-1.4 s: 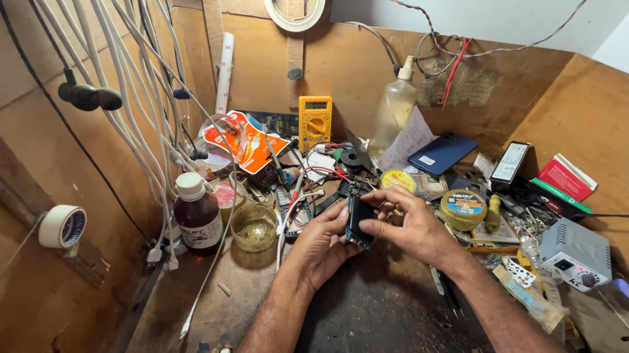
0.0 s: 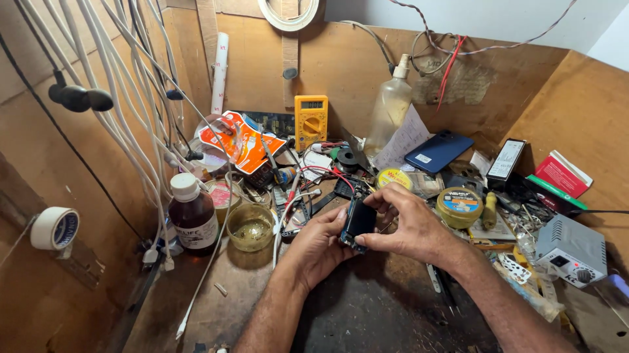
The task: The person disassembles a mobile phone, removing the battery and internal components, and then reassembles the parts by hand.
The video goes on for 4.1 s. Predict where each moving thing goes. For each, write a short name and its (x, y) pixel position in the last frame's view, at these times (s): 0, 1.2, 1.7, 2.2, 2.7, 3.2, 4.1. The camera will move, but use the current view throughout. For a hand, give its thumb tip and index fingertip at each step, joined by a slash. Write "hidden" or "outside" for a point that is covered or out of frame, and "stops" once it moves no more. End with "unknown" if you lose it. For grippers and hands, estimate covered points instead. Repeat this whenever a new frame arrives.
feature phone board with screen and white keypad: (359, 225) (359, 223) (372, 212) (386, 205) (388, 209) (380, 216) (380, 217)
left hand: (346, 209)/(363, 203) (349, 214)/(362, 203) (339, 201)/(357, 203) (342, 203)/(358, 206) (362, 195)/(359, 183) (368, 197)/(380, 195) (373, 206)/(382, 198)
right hand: (361, 243)/(368, 205) (353, 240)/(366, 209) (382, 208)/(371, 201) (417, 193)/(387, 188) (422, 192)/(388, 188) (410, 196)/(380, 195) (412, 200)/(380, 196)

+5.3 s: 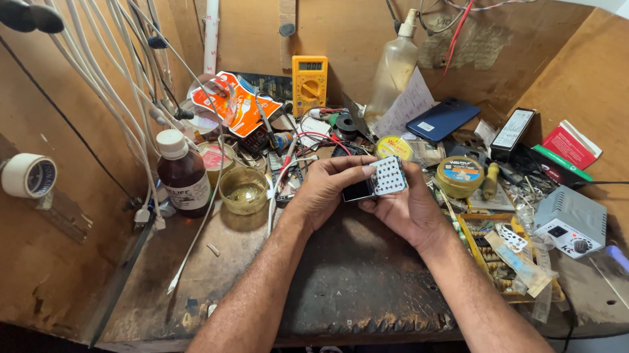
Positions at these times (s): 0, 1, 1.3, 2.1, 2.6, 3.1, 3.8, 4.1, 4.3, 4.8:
feature phone board with screen and white keypad: (374, 180) (374, 181) (373, 181) (374, 181) (374, 182) (374, 181) (417, 152) (417, 152) (416, 154) (411, 159)
left hand: (367, 169)/(377, 161) (368, 169)/(376, 162) (367, 168)/(375, 162) (367, 170)/(375, 161) (367, 169)/(375, 162) (369, 168)/(375, 161) (313, 130)/(340, 138) (339, 137)/(351, 136) (375, 166)/(359, 130) (383, 183)/(374, 138)
right hand: (407, 162)/(376, 159) (407, 162)/(375, 159) (407, 161)/(374, 159) (406, 162)/(375, 159) (407, 162)/(374, 160) (409, 161)/(372, 160) (463, 144)/(411, 133) (465, 147)/(413, 135) (463, 148)/(412, 137) (462, 150)/(402, 140)

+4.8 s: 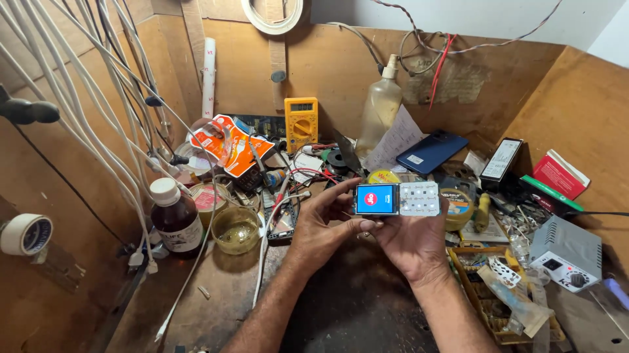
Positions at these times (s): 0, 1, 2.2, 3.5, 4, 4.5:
left hand: (370, 225)/(360, 180) (368, 223)/(360, 183) (373, 223)/(393, 196) (372, 222)/(388, 194) (369, 215)/(333, 163) (325, 185)/(317, 171)
right hand: (445, 190)/(389, 179) (441, 191)/(388, 183) (436, 198)/(391, 185) (425, 190)/(387, 188) (432, 194)/(385, 183) (434, 194)/(385, 184)

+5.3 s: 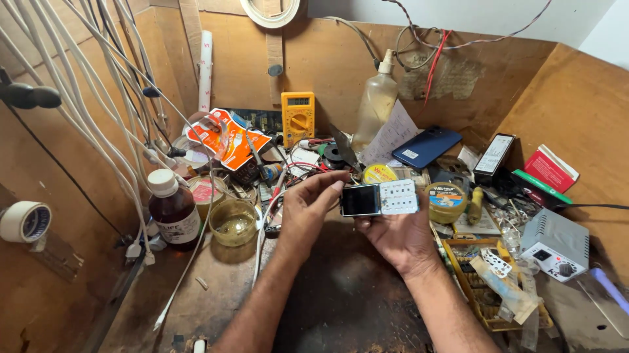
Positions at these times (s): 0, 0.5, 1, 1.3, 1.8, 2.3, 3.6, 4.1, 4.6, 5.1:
feature phone board with screen and white keypad: (379, 199) (364, 208) stops
left hand: (338, 183)/(345, 174) (358, 196)/(369, 188) (360, 199)/(367, 193) (360, 199)/(368, 193) (360, 200)/(367, 193) (357, 200)/(365, 194) (354, 201)/(363, 195) (354, 201)/(361, 195) (354, 202)/(362, 195) (353, 193)/(363, 188)
right hand: (421, 184)/(376, 177) (399, 188)/(364, 185) (393, 188)/(358, 186) (395, 189)/(360, 187) (392, 189)/(355, 187) (391, 189)/(356, 190) (390, 194)/(354, 190) (388, 193)/(356, 190) (389, 192)/(355, 191) (392, 190)/(358, 188)

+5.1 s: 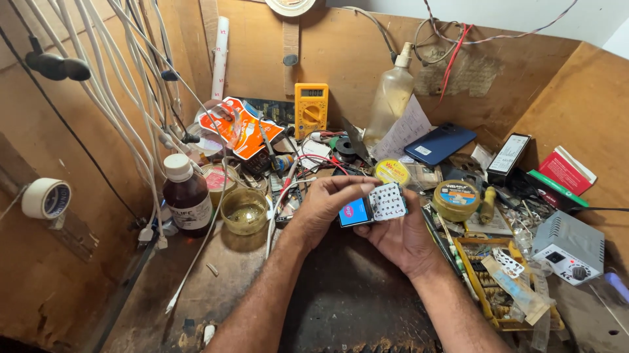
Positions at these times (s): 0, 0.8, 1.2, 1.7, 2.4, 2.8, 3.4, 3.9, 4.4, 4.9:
feature phone board with screen and white keypad: (372, 205) (400, 189) stops
left hand: (367, 187)/(376, 182) (335, 169)/(342, 162) (377, 213)/(361, 159) (375, 211)/(368, 168) stops
right hand: (407, 186)/(371, 182) (450, 182)/(397, 169) (458, 184)/(398, 167) (454, 181)/(392, 170) stops

